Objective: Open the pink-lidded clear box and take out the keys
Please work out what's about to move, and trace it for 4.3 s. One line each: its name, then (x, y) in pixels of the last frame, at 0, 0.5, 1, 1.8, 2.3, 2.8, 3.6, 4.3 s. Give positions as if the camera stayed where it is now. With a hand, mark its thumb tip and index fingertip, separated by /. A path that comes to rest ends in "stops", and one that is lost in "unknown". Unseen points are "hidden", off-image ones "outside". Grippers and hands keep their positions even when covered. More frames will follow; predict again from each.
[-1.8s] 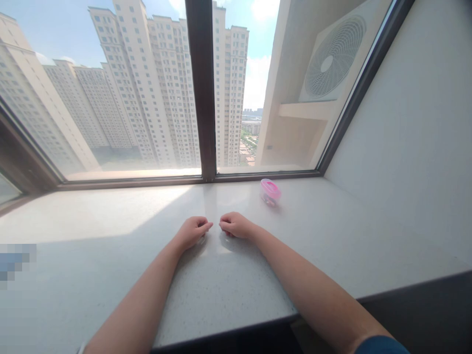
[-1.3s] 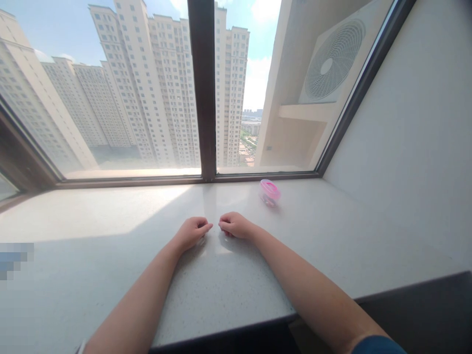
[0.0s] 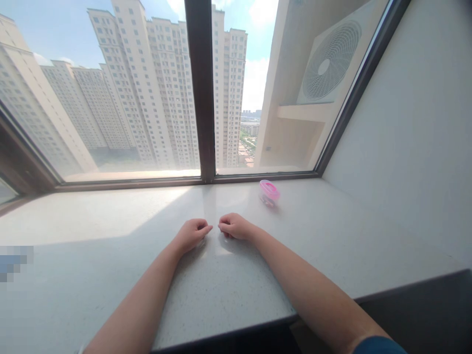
right hand: (221, 228)/(223, 233) (221, 228)/(223, 233) (221, 228)/(223, 233) (221, 228)/(224, 234) (221, 228)/(224, 233) (221, 228)/(224, 233) (222, 222)/(223, 228) (266, 189)/(271, 185)

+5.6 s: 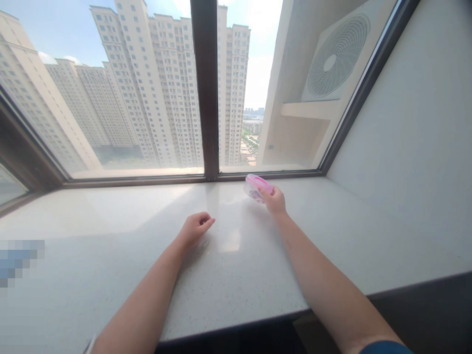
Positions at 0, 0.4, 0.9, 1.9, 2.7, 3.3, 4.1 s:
clear plastic box with pink handle: (258, 189) (218, 209) (217, 215) (216, 213) (216, 212) (216, 211) (220, 218)
pink oval inner lid: (260, 184) (218, 205) (217, 211) (217, 210) (216, 209) (217, 207) (220, 215)
left hand: (215, 220)/(208, 228) (212, 210)/(212, 222) (214, 213)/(214, 224) (211, 212)/(211, 219) (211, 212)/(210, 220) (212, 211)/(209, 221) (216, 223)/(213, 205)
right hand: (257, 189)/(260, 190) (222, 215)/(226, 201) (220, 220)/(217, 204) (217, 224)/(215, 204) (216, 225)/(214, 203) (218, 222)/(216, 201) (228, 229)/(221, 202)

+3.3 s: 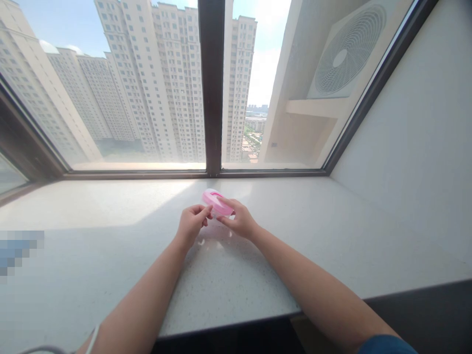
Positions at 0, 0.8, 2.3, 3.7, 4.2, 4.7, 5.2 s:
clear plastic box with pink handle: (218, 207) (222, 215) (209, 222) (216, 222) stops
pink oval inner lid: (218, 204) (222, 212) (208, 221) (214, 217) (214, 209) stops
left hand: (214, 207)/(210, 218) (217, 220)/(215, 201) (185, 195)/(196, 207) (189, 195)/(199, 207) stops
right hand: (219, 219)/(217, 197) (230, 226)/(223, 199) (223, 225)/(222, 225) (226, 208)/(228, 212) (229, 204)/(231, 210) stops

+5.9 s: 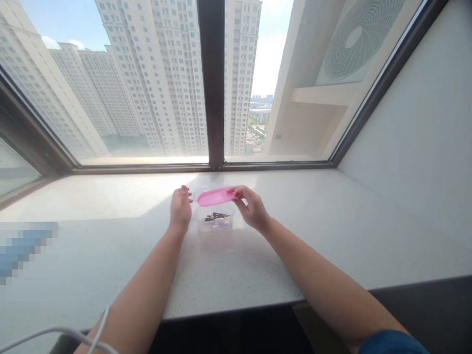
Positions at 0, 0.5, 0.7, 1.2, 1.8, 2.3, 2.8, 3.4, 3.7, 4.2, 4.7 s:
clear plastic box with pink handle: (215, 215) (215, 215) (215, 215) (215, 215) (215, 215) (215, 215) (215, 215) (207, 208) (199, 201) (166, 206) (135, 199)
pink oval inner lid: (216, 197) (209, 197) (182, 187) (163, 205) (166, 210) (146, 231) stops
bunch of metal keys: (215, 216) (215, 216) (215, 216) (215, 216) (215, 216) (215, 216) (215, 216) (210, 211) (203, 205) (172, 214) (135, 206)
left hand: (183, 186)/(190, 190) (194, 192)/(194, 191) (168, 186)/(168, 185) (150, 195)/(151, 195) (157, 206)/(159, 204) (151, 211)/(155, 208) (140, 218)/(150, 214) (168, 219)/(168, 217) (167, 220)/(165, 219) (174, 224)/(170, 202) (151, 207)/(141, 188)
right hand: (233, 198)/(234, 200) (226, 207)/(226, 206) (235, 197)/(238, 185) (228, 229)/(225, 198) (224, 225)/(224, 206) (224, 224)/(224, 205) (224, 222)/(224, 205) (224, 220)/(224, 203) (213, 213)/(216, 199) (187, 224)/(190, 201) (199, 211)/(206, 195)

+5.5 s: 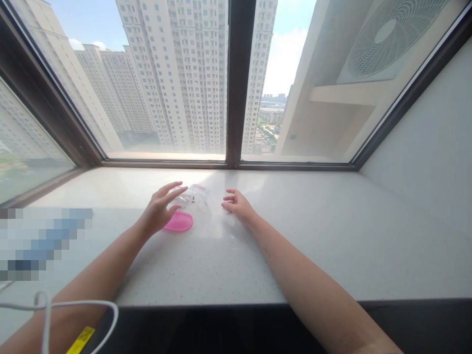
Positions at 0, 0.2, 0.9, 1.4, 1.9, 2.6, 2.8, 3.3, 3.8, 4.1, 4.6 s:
clear plastic box with pink handle: (187, 198) (189, 198) (180, 192) (182, 185) (183, 193) (183, 192) (184, 187) (198, 195) (203, 197) (202, 200) (222, 189)
left hand: (180, 203)/(188, 189) (181, 204)/(193, 194) (174, 201)/(193, 195) (171, 195)/(178, 178) (162, 198)/(185, 191) (162, 197)/(184, 191) (172, 195)/(176, 180) (193, 208)/(190, 188) (194, 212)/(180, 179) (194, 211)/(188, 183) (181, 206)/(178, 193)
right hand: (222, 204)/(226, 192) (222, 205)/(225, 193) (222, 205)/(225, 194) (221, 206)/(225, 194) (220, 207)/(223, 194) (221, 207)/(223, 196) (220, 206)/(223, 195) (214, 213)/(215, 192) (214, 216)/(214, 198) (214, 215)/(215, 200) (227, 201)/(230, 191)

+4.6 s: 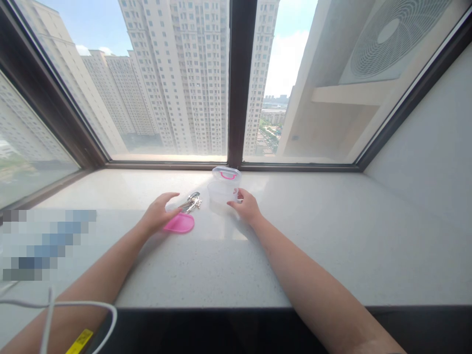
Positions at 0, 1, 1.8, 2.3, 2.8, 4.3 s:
pink oval inner lid: (178, 223) (188, 224) stops
left hand: (183, 208)/(180, 194) (194, 216)/(193, 202) (190, 208)/(186, 201) (182, 203)/(181, 202) (181, 212)/(181, 200) (249, 218)/(240, 224)
right hand: (229, 203)/(231, 192) (226, 206)/(230, 185) (227, 203)/(232, 182) (226, 204)/(235, 183) (230, 201)/(237, 182) (255, 204)/(262, 211)

